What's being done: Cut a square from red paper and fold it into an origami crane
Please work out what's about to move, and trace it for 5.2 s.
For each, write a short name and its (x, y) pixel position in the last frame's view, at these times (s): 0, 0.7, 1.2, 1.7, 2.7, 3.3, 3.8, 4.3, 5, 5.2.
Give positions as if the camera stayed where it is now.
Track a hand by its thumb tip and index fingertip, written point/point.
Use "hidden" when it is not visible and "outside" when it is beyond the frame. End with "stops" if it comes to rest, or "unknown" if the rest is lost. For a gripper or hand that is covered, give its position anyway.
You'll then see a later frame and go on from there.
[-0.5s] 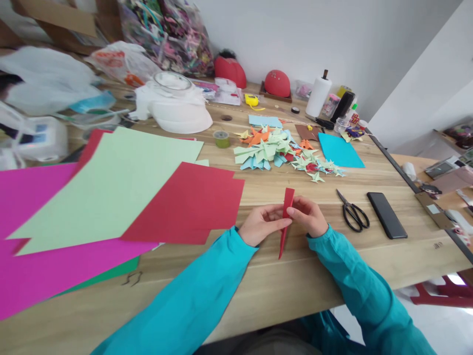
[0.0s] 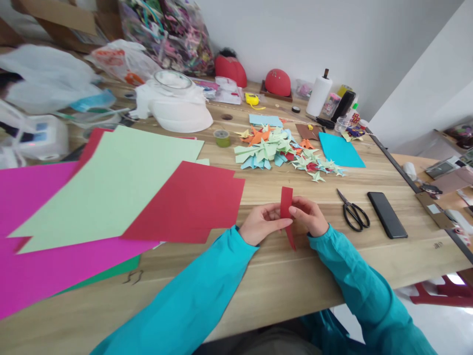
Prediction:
small red paper square: (287, 214) (286, 215) (285, 215) (285, 215) (284, 217) (285, 215) (280, 242) (282, 249) (301, 201) (294, 202)
left hand: (293, 223)/(294, 205) (292, 220)/(294, 206) (291, 219)/(294, 206) (291, 219)/(294, 207) (268, 219)/(277, 212) (270, 196)/(279, 203) (284, 214)/(281, 224) (285, 219)/(278, 232) (269, 212)/(271, 222) (270, 204)/(270, 201)
right hand: (289, 209)/(285, 203) (290, 207)/(285, 205) (287, 211)/(286, 208) (287, 211)/(286, 209) (296, 201)/(298, 207) (291, 206)/(295, 208) (290, 205)/(289, 206) (285, 212)/(288, 215) (319, 182)/(321, 188) (313, 185)/(314, 189)

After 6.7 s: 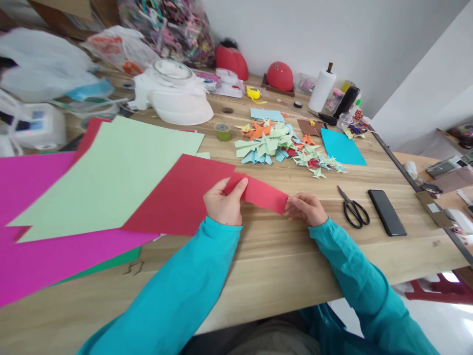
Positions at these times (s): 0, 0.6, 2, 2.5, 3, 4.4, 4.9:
small red paper square: (259, 193) (279, 206) (285, 212) (285, 215) stops
left hand: (247, 178)/(240, 175) (262, 190)/(252, 176) (277, 209)/(282, 196) (273, 200)/(276, 196) (273, 195)/(276, 191) stops
right hand: (290, 199)/(288, 203) (300, 192)/(302, 192) (296, 195)/(298, 195) (291, 197)/(291, 196) (292, 197)/(291, 190) (289, 203)/(281, 200) (288, 203)/(281, 200)

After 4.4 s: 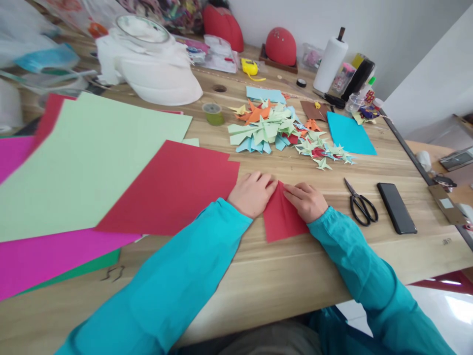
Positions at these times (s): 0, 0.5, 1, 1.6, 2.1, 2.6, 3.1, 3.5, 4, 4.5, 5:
left hand: (272, 188)/(275, 183) (272, 187)/(276, 183) (272, 188)/(276, 183) (272, 188)/(276, 182) (272, 188)/(276, 182) (271, 187)/(275, 182) (277, 195)/(280, 190) stops

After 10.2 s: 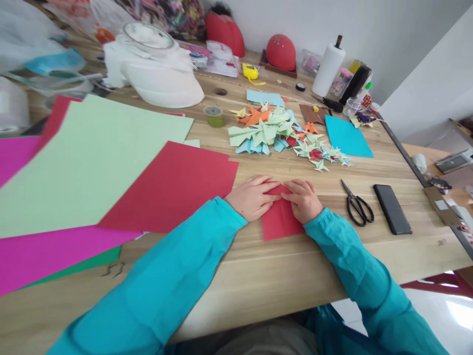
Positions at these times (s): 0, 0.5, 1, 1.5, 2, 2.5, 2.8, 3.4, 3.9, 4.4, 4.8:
left hand: (271, 202)/(280, 198) (273, 202)/(277, 202) (272, 201)/(282, 199) (283, 203)/(284, 192) (293, 213)/(282, 185) (287, 208)/(280, 189) (285, 210)/(283, 200) (286, 210)/(284, 197) (286, 209)/(284, 197) (281, 206)/(282, 196) (266, 191)/(267, 180)
right hand: (290, 199)/(279, 197) (277, 200)/(279, 186) (297, 200)/(298, 199) (288, 194)/(283, 190) (288, 195)/(284, 192) (288, 200)/(284, 196) (285, 198)/(284, 190) (292, 201)/(288, 193) (290, 200)/(287, 194) (286, 194)/(281, 187) (284, 195)/(279, 189)

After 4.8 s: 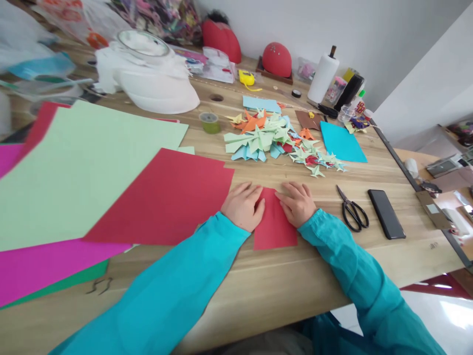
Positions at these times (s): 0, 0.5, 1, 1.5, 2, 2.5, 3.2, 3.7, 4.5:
left hand: (262, 198)/(263, 187) (269, 210)/(276, 203) stops

